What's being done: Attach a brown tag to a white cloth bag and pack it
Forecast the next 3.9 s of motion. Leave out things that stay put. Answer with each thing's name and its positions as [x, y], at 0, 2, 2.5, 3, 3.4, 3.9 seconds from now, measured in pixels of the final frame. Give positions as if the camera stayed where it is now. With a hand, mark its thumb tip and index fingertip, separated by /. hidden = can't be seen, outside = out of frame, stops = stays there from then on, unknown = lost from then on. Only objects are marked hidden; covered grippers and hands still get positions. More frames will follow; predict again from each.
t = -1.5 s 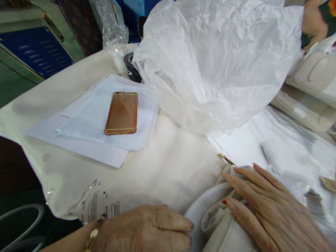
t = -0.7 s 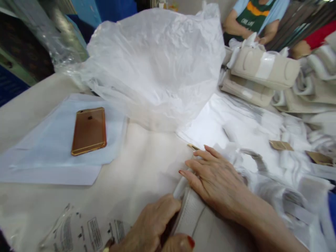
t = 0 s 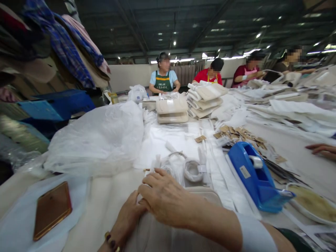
cream handbag with wrapped straps: [176, 228] [193, 181] [192, 175] [191, 170] [187, 183] [182, 187]
brown hang tag: [200, 139] [200, 139] [199, 140] [197, 119] [207, 148] [196, 151]
left hand: [148, 198]/[150, 195] [189, 160]/[185, 153] unknown

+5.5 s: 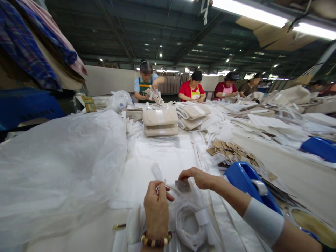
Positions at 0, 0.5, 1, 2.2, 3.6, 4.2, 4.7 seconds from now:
brown hang tag: [183, 185] [182, 178] [178, 178] [176, 183] [169, 175] [166, 180] [170, 166]
left hand: [164, 182]/[166, 187] [166, 180]/[168, 186] [164, 179]/[165, 180] [169, 179]/[170, 186] [171, 180]/[168, 178] [161, 178]/[163, 183] [167, 178]/[161, 173]
right hand: [187, 183]/[179, 184] [179, 171]/[179, 170] [176, 172]/[175, 169] [173, 183]/[171, 183] [164, 178]/[169, 174] [170, 172]/[169, 174] [169, 174]/[166, 173]

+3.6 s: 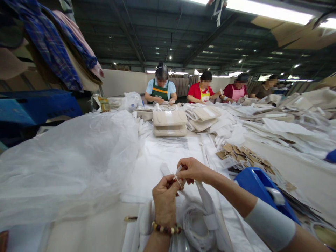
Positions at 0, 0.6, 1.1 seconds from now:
brown hang tag: [180, 174] [176, 179] [182, 164]
left hand: [181, 179]/[178, 178] [171, 177]/[172, 182] [177, 177]/[171, 171]
right hand: [174, 177]/[179, 173] [180, 171]/[178, 173] [180, 173]/[177, 172]

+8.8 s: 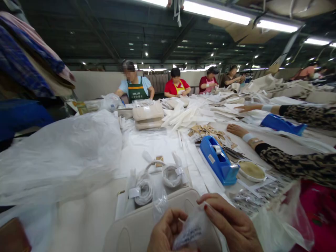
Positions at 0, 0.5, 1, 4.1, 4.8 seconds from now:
small clear printed plastic bag: [192, 230] [181, 224] [157, 203] [156, 194] [164, 179]
right hand: [206, 210]/[201, 214] [190, 198]/[188, 206] [173, 179]/[172, 183] [159, 181]/[153, 183] [164, 167]/[157, 162]

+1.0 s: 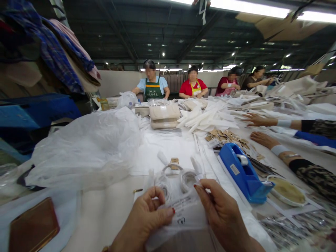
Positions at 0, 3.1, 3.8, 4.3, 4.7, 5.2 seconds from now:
small clear printed plastic bag: [180, 213] [176, 199] [180, 177] [180, 178] [181, 181] [181, 183]
left hand: [175, 209]/[162, 207] [169, 199]/[170, 205] [175, 165]/[174, 166] [174, 164]/[177, 167] [177, 164]/[182, 168] [181, 166]/[178, 168]
right hand: [199, 189]/[197, 193] [178, 186]/[172, 188] [179, 170]/[172, 164] [182, 166]/[181, 167] [183, 166]/[179, 165] [187, 169]/[191, 175]

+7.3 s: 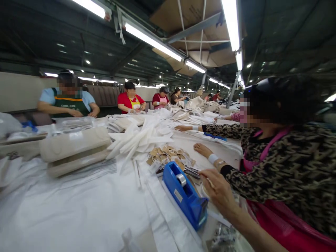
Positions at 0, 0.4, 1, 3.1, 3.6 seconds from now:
white cloth dust bag: [79, 210] [79, 210] [74, 227] [59, 238] outside
right hand: [201, 182]/[197, 181] [190, 190]/[189, 185] [102, 246]/outside [129, 217]/[136, 209] [131, 245]/[143, 250]

